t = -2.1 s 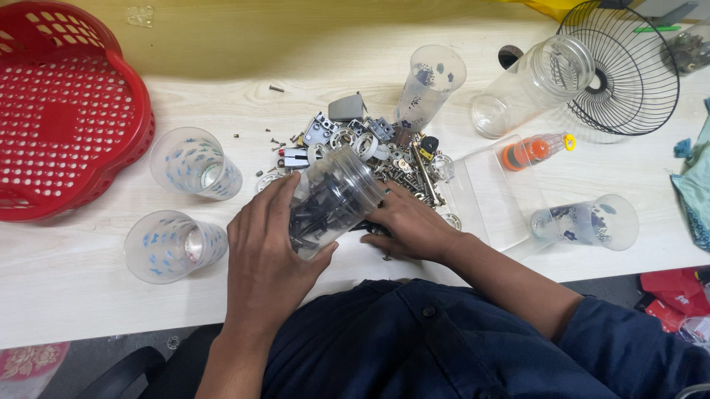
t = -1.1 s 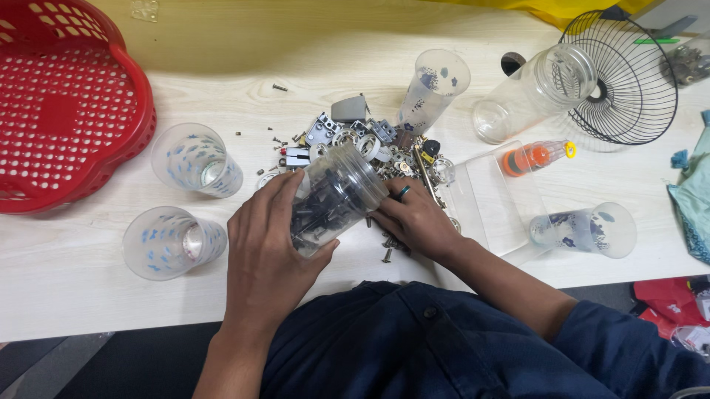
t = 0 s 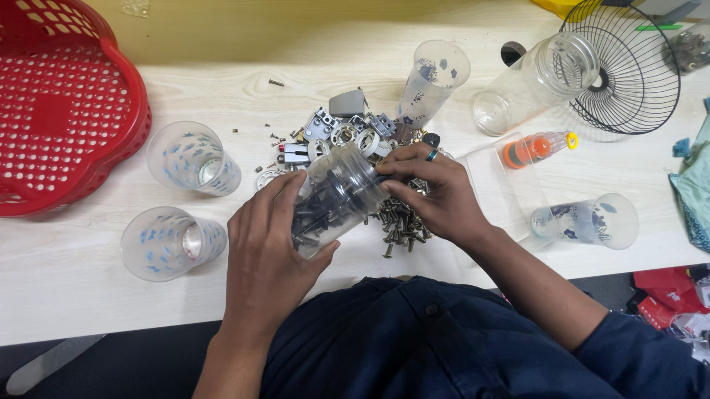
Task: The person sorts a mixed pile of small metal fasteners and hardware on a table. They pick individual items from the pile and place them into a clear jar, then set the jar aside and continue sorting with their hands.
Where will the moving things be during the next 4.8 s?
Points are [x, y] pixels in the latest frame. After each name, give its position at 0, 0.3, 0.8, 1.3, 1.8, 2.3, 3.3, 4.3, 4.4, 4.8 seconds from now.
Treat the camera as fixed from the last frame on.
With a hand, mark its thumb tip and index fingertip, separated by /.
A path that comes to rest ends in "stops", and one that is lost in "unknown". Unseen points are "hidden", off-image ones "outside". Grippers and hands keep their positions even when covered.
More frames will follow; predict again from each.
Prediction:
clear plastic jar of black parts: [334, 199] [335, 203] [328, 198] [327, 199] [325, 198] [329, 198] [332, 200] [323, 209] [326, 211] [317, 212]
left hand: [336, 250]/[300, 174] [337, 253]/[302, 175] [332, 247]/[289, 171] [330, 248]/[289, 170] [328, 247]/[289, 171] [332, 246]/[294, 172] [335, 249]/[296, 172] [327, 259]/[288, 184] [328, 261]/[292, 185] [321, 259]/[282, 188]
right hand: [386, 189]/[378, 171] [380, 186]/[372, 171] [374, 211]/[368, 192] [361, 228]/[352, 211] [364, 217]/[358, 200] [364, 211]/[361, 197] [371, 206]/[370, 181] [385, 168]/[387, 144] [386, 166]/[388, 142] [375, 171]/[378, 147]

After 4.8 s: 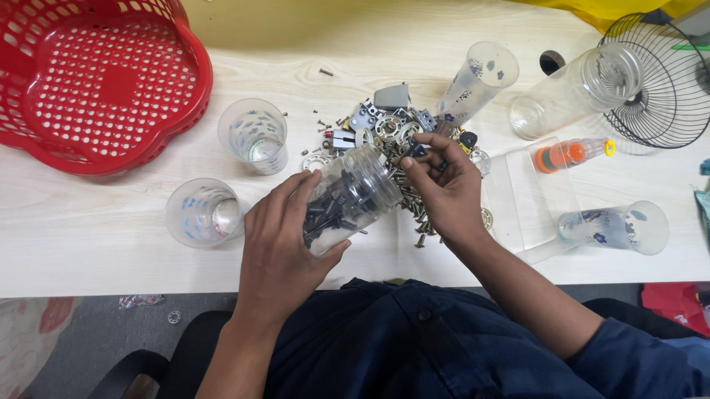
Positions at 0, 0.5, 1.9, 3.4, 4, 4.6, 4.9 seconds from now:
clear plastic jar of black parts: [347, 199] [333, 205] [318, 204] [328, 209] [331, 201] [347, 194] [352, 191]
small black plastic clip: [416, 149] [378, 167] hidden hidden hidden hidden hidden
small black plastic pin: hidden hidden hidden [379, 204] [383, 199] [413, 173] [415, 157]
left hand: [346, 247]/[315, 172] [333, 250]/[299, 177] [320, 252]/[290, 180] [336, 256]/[285, 179] [335, 246]/[296, 174] [348, 244]/[315, 162] [353, 240]/[319, 157]
right hand: [408, 163]/[413, 139] [372, 179]/[376, 163] [361, 196]/[336, 201] [374, 215]/[376, 194] [379, 209]/[382, 192] [419, 182]/[418, 164] [425, 166]/[418, 148]

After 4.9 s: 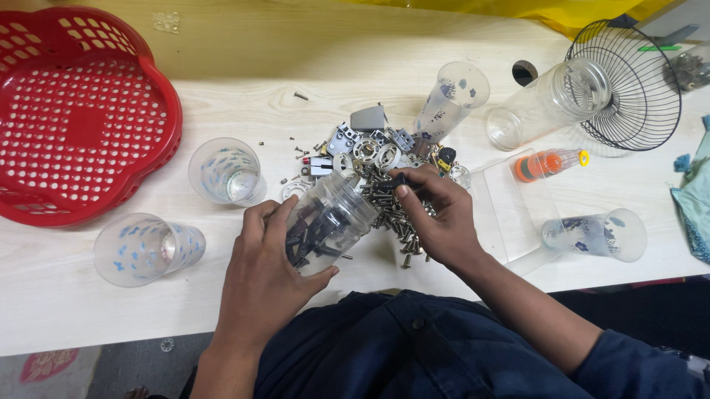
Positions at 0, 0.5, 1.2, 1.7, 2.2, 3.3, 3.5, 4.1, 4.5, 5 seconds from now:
clear plastic jar of black parts: [328, 224] [331, 232] [337, 244] [319, 239] [304, 239] [313, 234] [318, 234] [322, 231] [313, 230] [315, 229]
small black plastic pin: [389, 184] [366, 204] [384, 216] hidden hidden hidden hidden hidden hidden hidden
left hand: [333, 274]/[292, 192] [336, 284]/[296, 200] [335, 293]/[310, 213] [318, 290]/[284, 212] [305, 293]/[267, 212] [312, 286]/[278, 203] [317, 283]/[283, 204] [321, 279]/[284, 201] stops
right hand: [400, 192]/[391, 175] [375, 214]/[365, 202] [358, 228]/[343, 219] [374, 193]/[365, 188] [355, 237]/[356, 214] [352, 241]/[355, 232] [355, 241]/[354, 229] [359, 240]/[350, 232] [370, 231]/[359, 223] [410, 182]/[408, 155]

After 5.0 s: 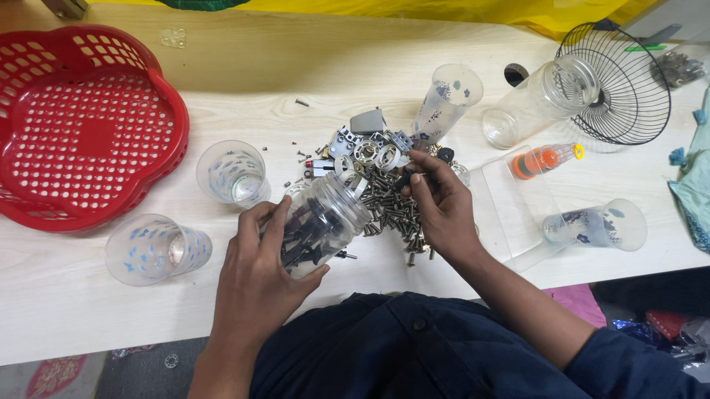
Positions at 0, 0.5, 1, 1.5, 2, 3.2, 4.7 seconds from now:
clear plastic jar of black parts: [321, 225] [327, 227] [332, 224] [350, 238] [346, 235] [331, 231] [315, 225]
small black plastic pin: [404, 178] [382, 193] [373, 206] hidden hidden hidden hidden
left hand: [323, 273]/[285, 198] [328, 275]/[291, 198] [331, 277]/[297, 199] [347, 286]/[322, 205] [344, 283]/[316, 203] [332, 280]/[298, 203] [320, 271]/[277, 201]
right hand: [412, 178]/[409, 153] [398, 188]/[383, 172] [384, 197]/[372, 187] [372, 209]/[366, 203] [373, 208]/[365, 195] [363, 237]/[362, 223] [365, 241]/[361, 228]

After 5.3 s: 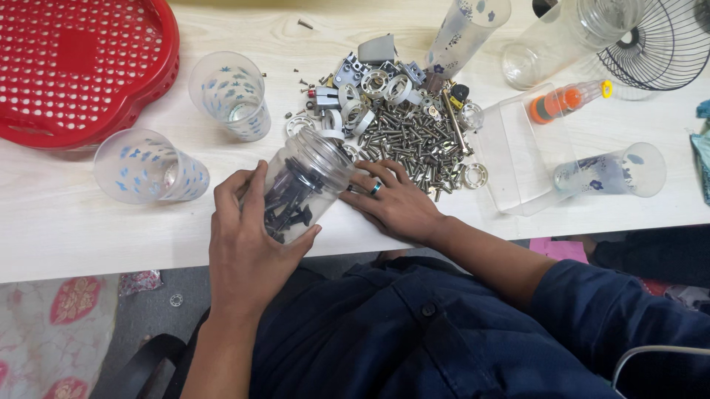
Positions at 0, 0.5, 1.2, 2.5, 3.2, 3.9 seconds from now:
left hand: [314, 233]/[261, 162] [311, 231]/[257, 164] [315, 224]/[265, 157] [318, 230]/[269, 161] [323, 227]/[273, 158] [326, 229]/[281, 160]
right hand: [362, 211]/[340, 193] [368, 190]/[351, 173] [365, 197]/[346, 181] [363, 203]/[347, 191] [403, 171]/[384, 151] [415, 132]/[421, 118]

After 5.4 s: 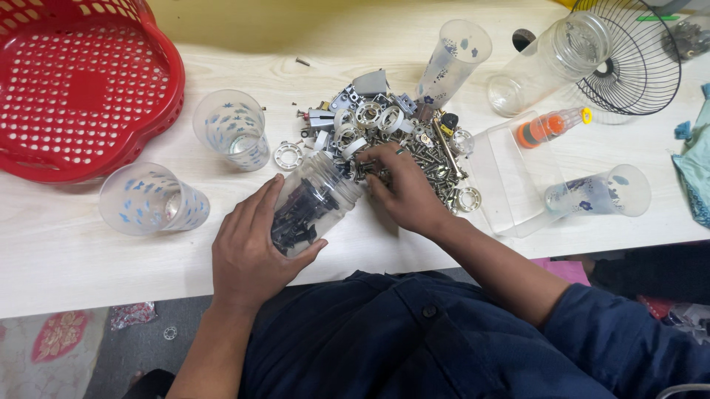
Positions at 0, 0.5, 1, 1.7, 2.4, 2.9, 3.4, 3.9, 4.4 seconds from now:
small black plastic pin: hidden hidden hidden hidden [384, 156] [379, 149] [342, 167] [339, 175] [354, 163]
left hand: [323, 240]/[279, 177] [321, 246]/[272, 180] stops
right hand: [370, 179]/[361, 159] [353, 207]/[343, 176] [351, 199]/[341, 167] [356, 196]/[349, 174] [372, 165]/[377, 145] [394, 145]/[384, 136] [352, 169]/[337, 153] [350, 178]/[336, 170] [356, 173]/[350, 154]

